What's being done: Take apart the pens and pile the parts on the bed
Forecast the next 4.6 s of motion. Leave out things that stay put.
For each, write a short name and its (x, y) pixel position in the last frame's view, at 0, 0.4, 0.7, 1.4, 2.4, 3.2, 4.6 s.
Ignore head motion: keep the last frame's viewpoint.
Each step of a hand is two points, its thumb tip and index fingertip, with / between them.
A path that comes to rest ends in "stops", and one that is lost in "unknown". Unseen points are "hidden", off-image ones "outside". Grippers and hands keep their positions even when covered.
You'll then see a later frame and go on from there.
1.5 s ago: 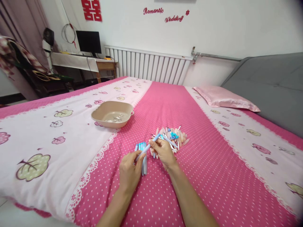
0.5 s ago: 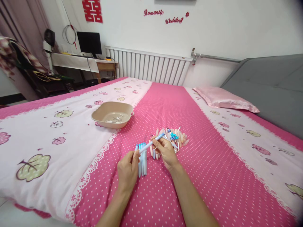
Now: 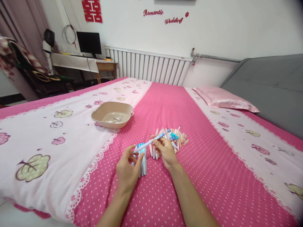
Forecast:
pale blue pen with periwinkle cap: (149, 143) (150, 143) (149, 144) (148, 148) (146, 149) hidden hidden
pale blue pen with periwinkle cap: (137, 149) (137, 149) (137, 149) (137, 149) (137, 149) (135, 154) (150, 147)
left hand: (141, 154)/(134, 146) (137, 152)/(139, 157) (134, 151)/(138, 163) (135, 152)/(138, 164) (139, 153)/(140, 161) (137, 156)/(134, 155) (140, 154)/(143, 159)
right hand: (154, 139)/(152, 137) (154, 140)/(152, 136) (155, 139)/(155, 135) (165, 133)/(164, 137) (161, 138)/(162, 133) (174, 138)/(174, 134) (151, 142)/(151, 145)

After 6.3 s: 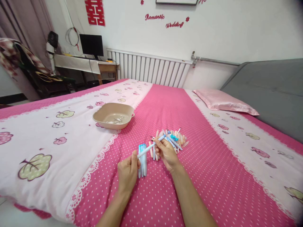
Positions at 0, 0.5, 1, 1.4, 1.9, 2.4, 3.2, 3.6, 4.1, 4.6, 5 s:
pale blue pen with periwinkle cap: (151, 147) (147, 150) (142, 150) (143, 148) (149, 146) hidden hidden hidden hidden hidden hidden
pale blue pen with turquoise cap: (140, 161) (140, 161) (140, 161) (140, 161) (140, 161) (140, 156) (148, 149) (149, 147) stops
left hand: (137, 153)/(139, 166) (136, 152)/(139, 167) (134, 152)/(138, 163) (135, 152)/(138, 162) (143, 155)/(140, 154) (140, 159)/(138, 164) (143, 156)/(142, 154) (139, 154)/(142, 157) (142, 155)/(138, 150) (137, 153)/(140, 165) (144, 157)/(141, 153)
right hand: (156, 140)/(155, 142) (163, 136)/(160, 139) (178, 132)/(176, 136) (167, 138)/(169, 143) (156, 141)/(154, 144) (165, 140)/(164, 138) (151, 142)/(151, 147) (151, 142)/(151, 147) (154, 140)/(152, 143) stops

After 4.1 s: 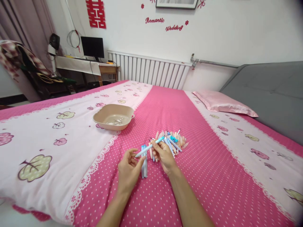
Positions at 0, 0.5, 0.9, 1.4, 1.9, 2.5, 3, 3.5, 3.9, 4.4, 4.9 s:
pale blue pen with turquoise cap: (150, 147) (150, 147) (150, 147) (147, 149) (147, 150) (145, 149) (145, 152) (151, 153) hidden hidden hidden
left hand: (142, 156)/(138, 151) (137, 154)/(140, 166) (144, 158)/(141, 155) (136, 154)/(140, 162) (137, 154)/(139, 164) (139, 154)/(140, 161) (145, 157)/(144, 159) (152, 165)/(147, 159) (146, 161)/(140, 163) (143, 164)/(143, 168) (144, 166)/(142, 171)
right hand: (153, 142)/(152, 144) (154, 141)/(153, 146) (154, 141)/(153, 146) (161, 138)/(161, 143) (173, 134)/(171, 138) (172, 134)/(171, 140) (152, 143)/(152, 145) (150, 148)/(152, 148) (168, 143)/(168, 138) (161, 142)/(161, 139) (148, 150)/(150, 157)

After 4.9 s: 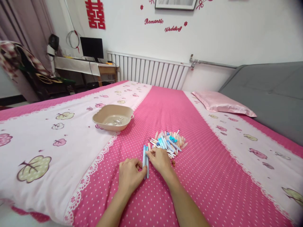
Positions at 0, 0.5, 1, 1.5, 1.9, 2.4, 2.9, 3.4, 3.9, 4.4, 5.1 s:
pale blue pen with periwinkle cap: (144, 158) (145, 153) (148, 149) (147, 149) (148, 148) (149, 147) (146, 151) (147, 153) (143, 152) (144, 150) hidden
left hand: (143, 166)/(142, 171) (145, 161)/(144, 160) (139, 156)/(141, 159) (142, 156)/(138, 152) (136, 155)/(140, 168) (137, 154)/(140, 164) (138, 154)/(140, 166) (138, 154)/(141, 166) (137, 154)/(138, 166) (139, 155)/(140, 159) (147, 165)/(143, 163)
right hand: (148, 150)/(149, 157) (147, 146)/(148, 152) (150, 144)/(150, 149) (151, 143)/(150, 148) (151, 143)/(150, 147) (153, 142)/(151, 146) (159, 138)/(157, 141) (159, 139)/(158, 143) (182, 135)/(180, 141) (167, 137)/(170, 139) (171, 142)/(170, 137)

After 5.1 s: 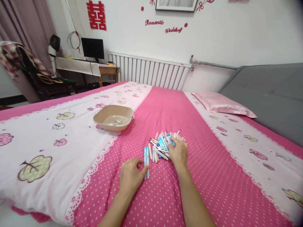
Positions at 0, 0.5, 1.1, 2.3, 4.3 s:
pale blue pen with turquoise cap: (145, 161) (146, 159) (146, 152) (150, 149) (142, 149)
left hand: (147, 166)/(143, 164) (143, 166)/(143, 165) (147, 162)/(145, 159) (145, 159)/(142, 155) (137, 154)/(138, 162)
right hand: (171, 143)/(170, 138) (151, 146)/(150, 147) (144, 150)/(146, 154) (152, 144)/(151, 147) (176, 136)/(174, 143)

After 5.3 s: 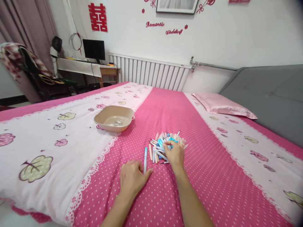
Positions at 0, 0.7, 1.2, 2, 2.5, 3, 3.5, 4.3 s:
pale blue pen with turquoise cap: (145, 161) (150, 151) (151, 150) (151, 148) (152, 147) (151, 147) (149, 151) (146, 154)
left hand: (150, 169)/(142, 173) (150, 163)/(146, 167) (148, 163)/(147, 167) (146, 159)/(144, 158) (142, 156)/(144, 158) (140, 156)/(145, 165) (143, 157)/(143, 166) (142, 157)/(141, 166)
right hand: (165, 144)/(165, 143) (148, 148)/(151, 155) (149, 149)/(151, 155) (154, 145)/(149, 145) (154, 145)/(149, 144) (154, 144)/(150, 144) (162, 139)/(158, 140) (182, 135)/(179, 137)

